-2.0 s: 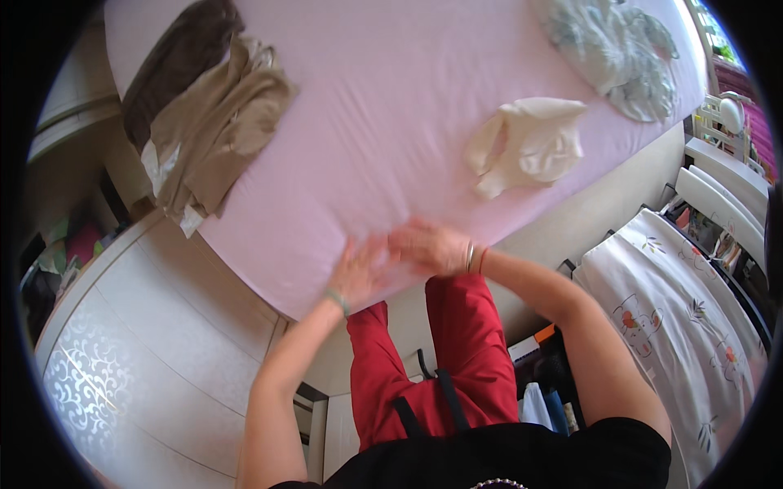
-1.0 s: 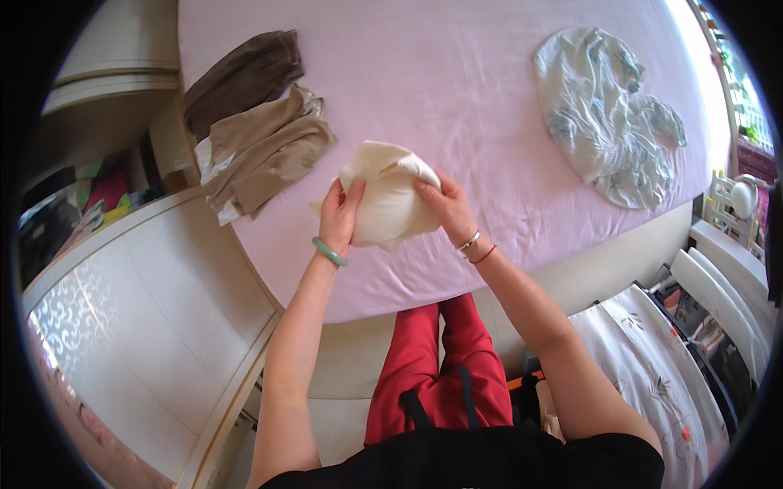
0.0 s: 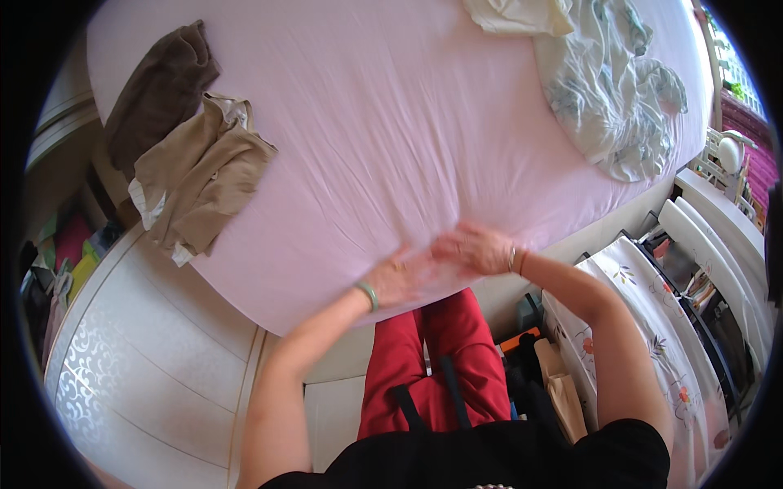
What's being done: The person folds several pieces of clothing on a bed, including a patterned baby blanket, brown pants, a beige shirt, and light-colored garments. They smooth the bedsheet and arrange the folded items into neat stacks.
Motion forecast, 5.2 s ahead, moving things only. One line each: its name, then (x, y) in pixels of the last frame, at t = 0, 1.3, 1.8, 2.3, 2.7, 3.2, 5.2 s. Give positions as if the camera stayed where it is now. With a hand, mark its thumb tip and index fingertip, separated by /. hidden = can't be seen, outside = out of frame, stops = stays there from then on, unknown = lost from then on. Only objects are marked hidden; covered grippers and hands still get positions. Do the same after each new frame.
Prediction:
white and blue patterned pants: (587, 79) (600, 68) (559, 110) (537, 118) (593, 114) (571, 98) hidden
left hand: (420, 291)/(438, 267) (583, 105)/(581, 95) (530, 185)/(513, 189) (479, 158)/(478, 160) (583, 120)/(548, 90) (558, 112)/(545, 99) unknown
right hand: (461, 271)/(437, 251) (622, 131)/(618, 127) (614, 122)/(621, 111) (586, 186)/(589, 155) (601, 154)/(589, 157) (651, 154)/(648, 106) unknown

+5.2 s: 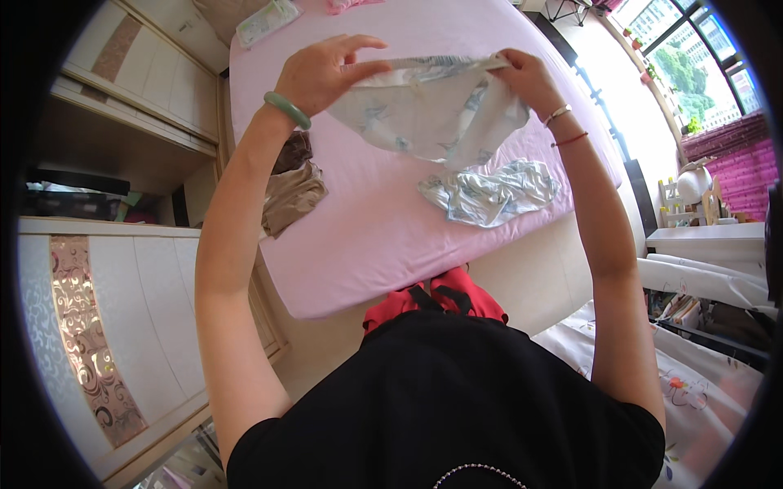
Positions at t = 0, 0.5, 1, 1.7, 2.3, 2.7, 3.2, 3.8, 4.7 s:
white and blue patterned pants: (431, 108) (405, 82) (371, 85) (334, 112) (375, 102) (392, 51) (358, 128) (289, 215) (236, 239)
left hand: (374, 57)/(379, 46) (346, 28)/outside outside outside (421, 16)/outside (430, 135)/(429, 121) (326, 259)/(327, 250) (281, 267)/(250, 236) (243, 258)/(236, 240)
right hand: (489, 68)/(490, 62) outside outside (316, 10)/outside (359, 2)/outside outside outside (291, 156)/(295, 147) (238, 212)/(238, 209)

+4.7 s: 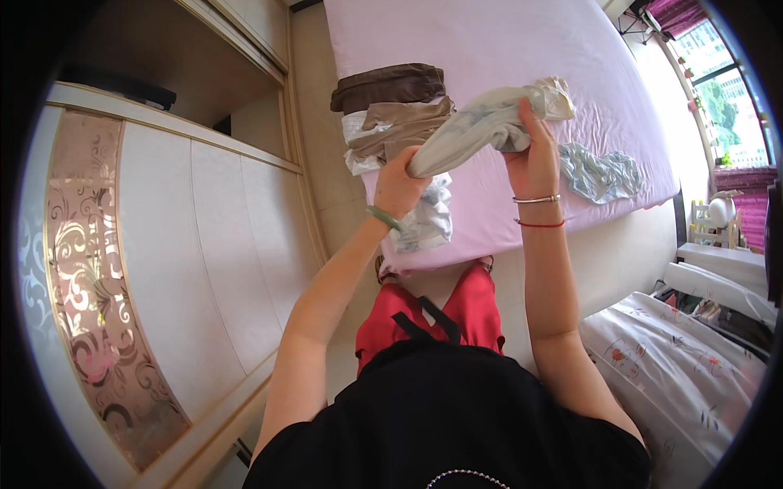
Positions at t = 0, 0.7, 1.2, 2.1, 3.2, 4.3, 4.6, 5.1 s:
white and blue patterned pants: (453, 141) (382, 72) (337, 41) (379, 56) (380, 48) (382, 49) (382, 35) (377, 36)
left hand: (432, 172)/(425, 147) (283, 84)/(310, 73) (260, 59)/(276, 56) (346, 67)/(349, 73) (383, 69)/(383, 53) (358, 62)/(360, 38) (359, 57)/(356, 38) (326, 57)/(333, 45)
right hand: (526, 103)/(510, 100) (502, 46)/(486, 44) (416, 11)/(413, 17) (439, 33)/(439, 37) (405, 48)/(412, 35) (423, 38)/(413, 29) (408, 15)/(398, 10) (434, 25)/(427, 17)

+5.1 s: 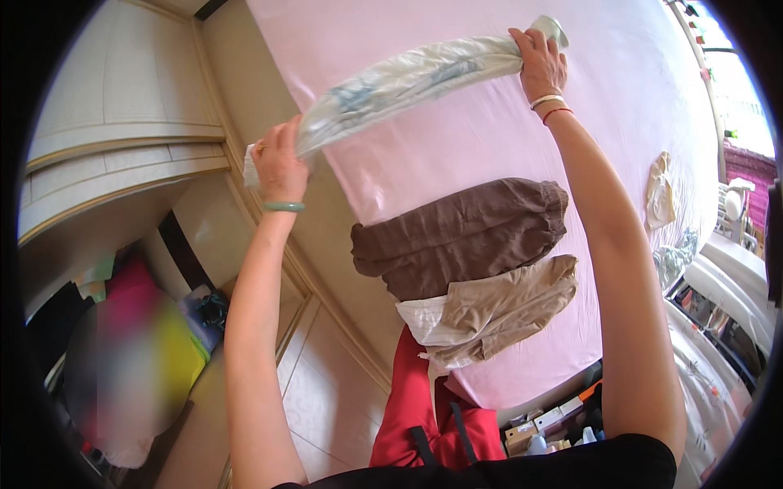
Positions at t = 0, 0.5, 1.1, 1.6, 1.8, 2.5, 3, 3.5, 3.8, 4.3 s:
white and blue patterned pants: (404, 83) (438, 80) stops
white and blue patterned top: (674, 258) (674, 258) (674, 258) (674, 258) (674, 258) (657, 286) (658, 327) (683, 370) (694, 401) (682, 450)
left hand: (295, 151)/(302, 121) (384, 130)/(365, 96) (587, 248)/(600, 218) (567, 344)/(585, 328) (540, 390)/(551, 382) (640, 267)/(640, 261) (613, 316)/(620, 316) (652, 325)/(663, 325) (710, 344)/(715, 342) (706, 439)/(724, 406)
right hand: (525, 57)/(508, 34) (508, 86)/(515, 60) (595, 188)/(611, 178) (618, 299)/(631, 297) (609, 327)/(614, 328) (628, 292)/(628, 293) (622, 316)/(633, 312) (674, 363)/(679, 366) (701, 397)/(704, 391) (711, 422)/(716, 417)

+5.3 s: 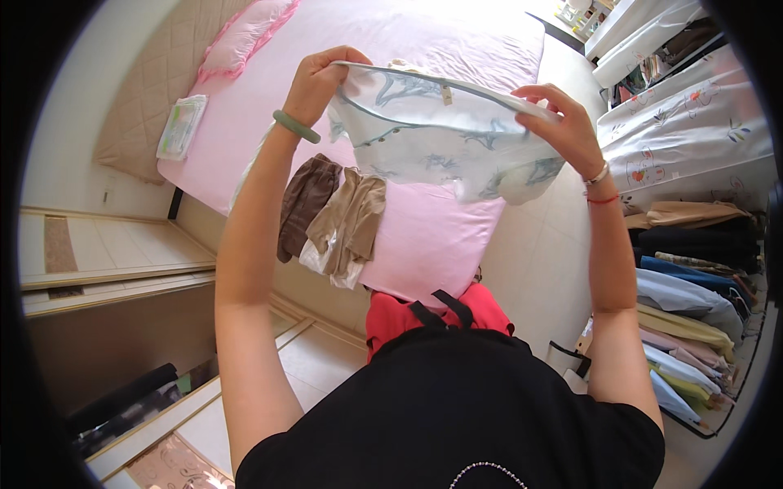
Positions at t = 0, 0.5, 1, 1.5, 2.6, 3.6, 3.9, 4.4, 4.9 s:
white and blue patterned top: (443, 141) (428, 155) (426, 135) (346, 121) (249, 184) (252, 166) stops
left hand: (342, 71)/(367, 65) (356, 100)/(350, 101) (419, 33)/(435, 57) (297, 107)/(304, 98) (212, 241)/(216, 231) (326, 155)/(319, 144) (429, 173)/(425, 156) (491, 279)/(498, 265) (456, 174)/(447, 158)
right hand: (525, 120)/(518, 98) (515, 90)/(520, 107) (416, 69)/(426, 72) (316, 94)/(325, 92) (264, 118)/(264, 121) (353, 134)/(358, 118) (439, 140)/(447, 125) (515, 175)/(526, 172) (444, 151)/(443, 133)

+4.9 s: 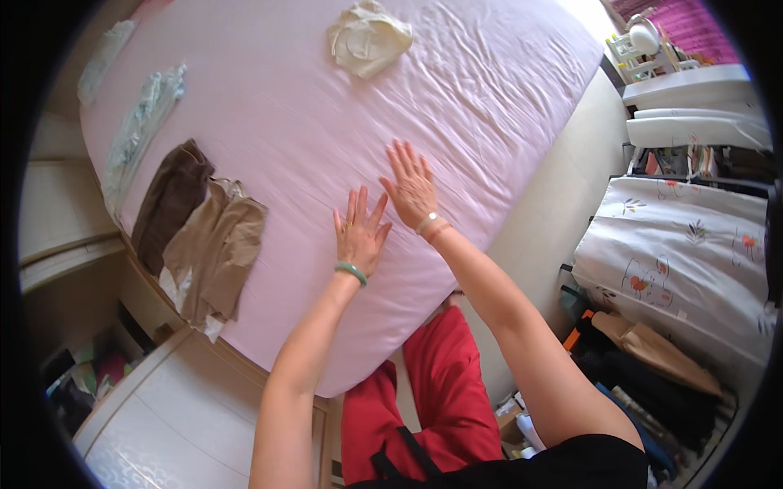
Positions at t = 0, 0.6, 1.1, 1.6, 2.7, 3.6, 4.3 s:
left hand: (392, 225)/(386, 194) (507, 284)/(510, 266) (457, 127)/(450, 100) (516, 136)/(512, 114) (556, 65)/(546, 48) (506, 28)/(495, 13) (617, 90)/(613, 81)
right hand: (386, 179)/(395, 147) (550, 155)/(563, 142) (452, 95)/(447, 72) (522, 75)/(526, 54) (535, 31)/(531, 18) (508, 13)/outside (589, 36)/(591, 35)

